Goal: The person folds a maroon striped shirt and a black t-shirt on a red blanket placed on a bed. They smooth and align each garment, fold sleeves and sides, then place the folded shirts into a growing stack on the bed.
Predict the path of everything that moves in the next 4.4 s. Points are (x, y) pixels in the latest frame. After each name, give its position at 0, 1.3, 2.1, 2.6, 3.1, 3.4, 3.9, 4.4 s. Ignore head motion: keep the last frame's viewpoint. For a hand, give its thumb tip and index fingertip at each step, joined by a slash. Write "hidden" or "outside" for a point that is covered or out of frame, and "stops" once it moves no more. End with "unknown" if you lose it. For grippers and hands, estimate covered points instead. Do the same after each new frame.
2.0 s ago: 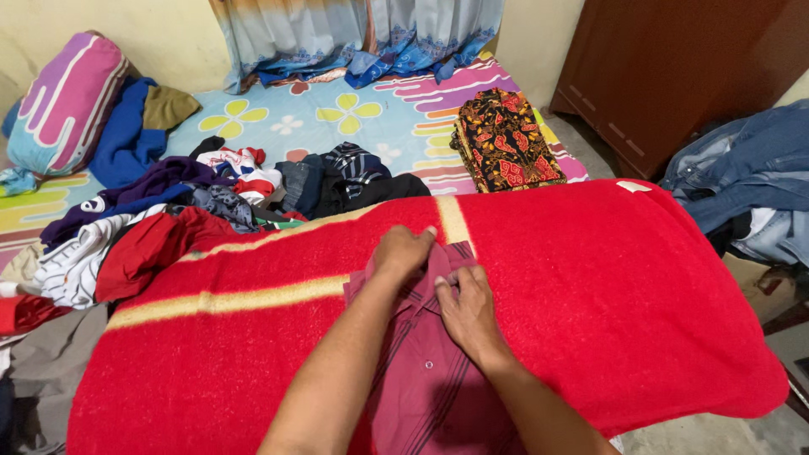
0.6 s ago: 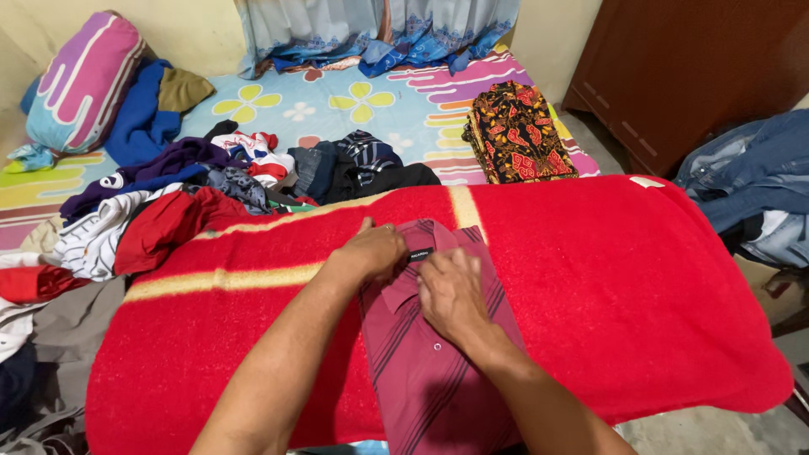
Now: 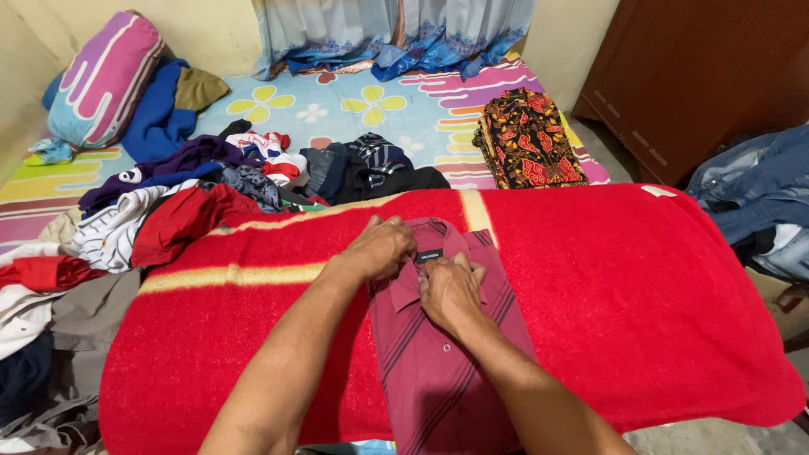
left hand: (399, 262)/(408, 258) (405, 270)/(407, 253) (403, 247)/(398, 251) (410, 225)/(395, 236) (406, 217)/(415, 230) (412, 237)/(407, 244) (418, 229)/(418, 238) (425, 245)/(423, 239)
right hand: (422, 278)/(427, 275) (422, 278)/(419, 267) (458, 261)/(454, 245) (447, 225)/(458, 219) (444, 215)/(440, 220) (449, 233)/(445, 236) (462, 235)/(454, 234) (465, 236)/(458, 230)

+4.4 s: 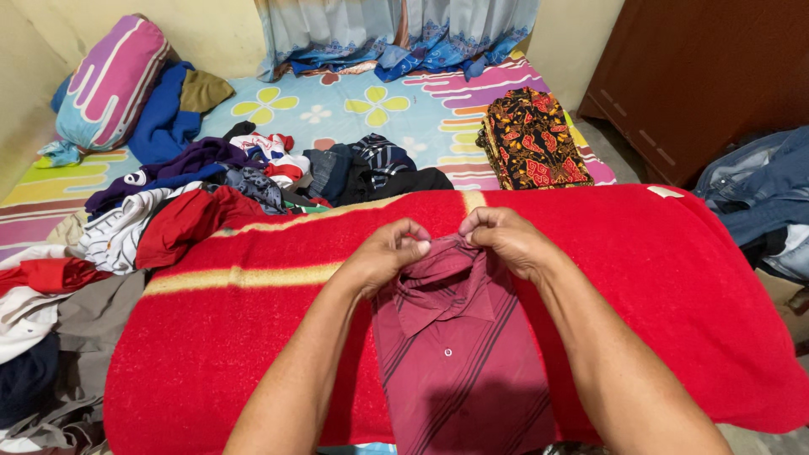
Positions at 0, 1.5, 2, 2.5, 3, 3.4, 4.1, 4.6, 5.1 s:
left hand: (428, 249)/(427, 243) (435, 256)/(442, 252) (446, 253)/(435, 243) (439, 239)/(434, 238) (425, 231)/(429, 223) (369, 227)/(371, 226) (376, 267)/(368, 264) (386, 263)/(402, 260) (403, 275)/(401, 262)
right hand: (469, 240)/(462, 235) (462, 256)/(466, 247) (469, 249)/(469, 234) (472, 241)/(476, 235) (469, 229)/(473, 223) (485, 231)/(486, 225) (489, 249)/(496, 230) (421, 299)/(423, 271) (431, 298)/(415, 276)

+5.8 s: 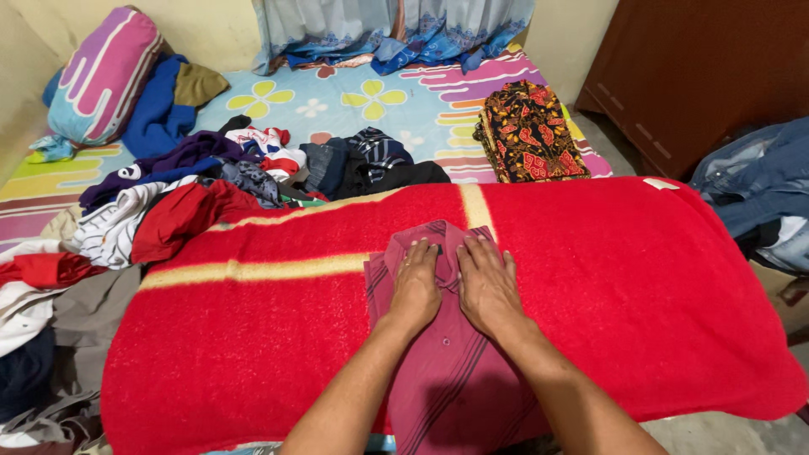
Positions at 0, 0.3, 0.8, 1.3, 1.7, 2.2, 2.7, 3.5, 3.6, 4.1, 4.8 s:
left hand: (428, 275)/(432, 244) (430, 265)/(437, 246) (424, 283)/(426, 272) (423, 298)/(426, 270) (417, 282)/(415, 262) (426, 276)/(414, 255) (432, 257)/(424, 245) (448, 221)/(437, 225) (431, 225)/(426, 223) (426, 325)/(404, 286) (396, 404)/(381, 370)
right hand: (463, 273)/(463, 246) (459, 277)/(458, 242) (446, 276)/(446, 270) (442, 273)/(447, 267) (442, 272)/(446, 267) (441, 273)/(443, 253) (439, 280)/(451, 241) (439, 299)/(454, 255) (439, 300)/(453, 258) (443, 314)/(460, 269) (518, 392)/(524, 355)

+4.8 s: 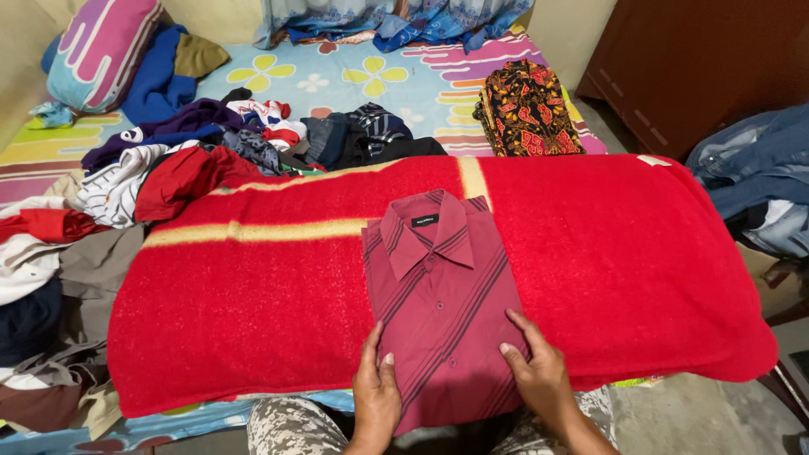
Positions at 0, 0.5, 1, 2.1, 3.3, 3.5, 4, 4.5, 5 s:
maroon striped shirt: (441, 310) (447, 312) (485, 265) (550, 127) (535, 100) (534, 107) (513, 84) stops
left hand: (390, 355)/(377, 324) (407, 325)/(379, 272) (440, 269)/(416, 206) (514, 128)/(505, 95) (498, 118)/(489, 91) (499, 134)/(487, 113) (488, 162)/(477, 164) (432, 194)/(426, 174) (404, 210)/(396, 191)
right hand: (505, 347)/(512, 314) (494, 324)/(500, 266) (539, 276)/(544, 214) (592, 132)/(586, 99) (572, 139)/(575, 121) (573, 146)/(577, 138) (501, 163)/(507, 153) (443, 208)/(446, 183) (411, 229)/(409, 205)

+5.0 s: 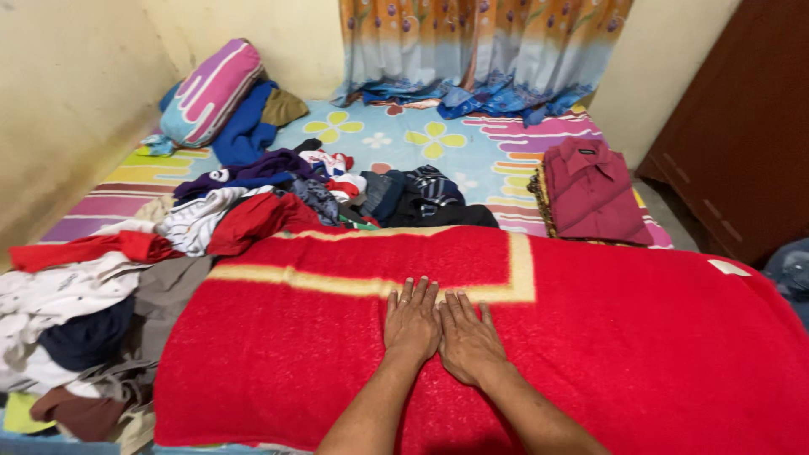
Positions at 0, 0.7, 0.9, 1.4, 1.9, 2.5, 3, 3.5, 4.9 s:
black garment: (453, 216) (453, 216) (453, 216) (453, 216) (453, 216) (453, 216) (453, 216) (461, 222) (433, 236)
left hand: (437, 307)/(432, 282) (397, 288)/(388, 267) (398, 278)/(389, 259) (419, 253)/(414, 241) (422, 264)/(415, 269) (422, 277)/(416, 280) (422, 265)/(415, 262) (424, 264)/(417, 253) (417, 274)/(400, 228)
right hand: (442, 333)/(444, 302) (422, 321)/(433, 289) (417, 311)/(430, 280) (422, 280)/(429, 255) (431, 267)/(445, 255) (431, 272)/(447, 274) (454, 245)/(465, 237) (459, 252)/(473, 235) (427, 259)/(430, 271)

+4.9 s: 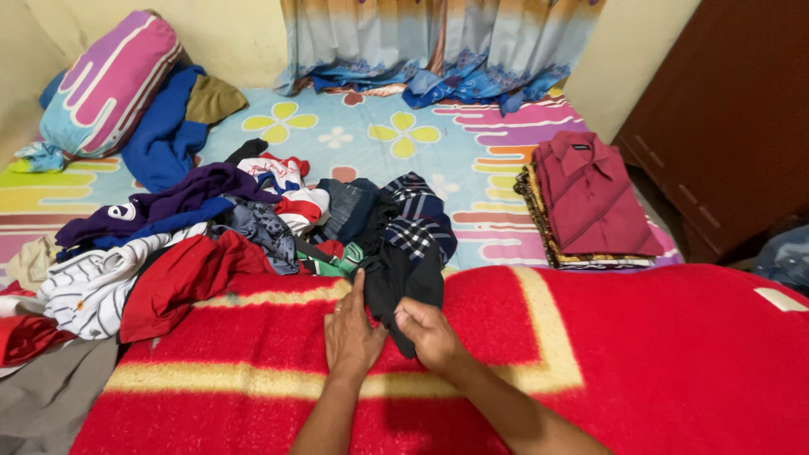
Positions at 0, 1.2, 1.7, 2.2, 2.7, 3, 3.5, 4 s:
black garment: (404, 288) (480, 452) outside outside outside outside (534, 428) outside
left hand: (384, 326)/(358, 268) (473, 406)/(485, 354) outside/(564, 366) (543, 417)/(539, 392) (504, 424)/(507, 384) outside outside (490, 418)/(473, 388)
right hand: (398, 313)/(402, 328) outside outside/(577, 414) outside/(643, 384) outside outside/(558, 407) (566, 390)/(552, 342) (650, 391)/(660, 346)

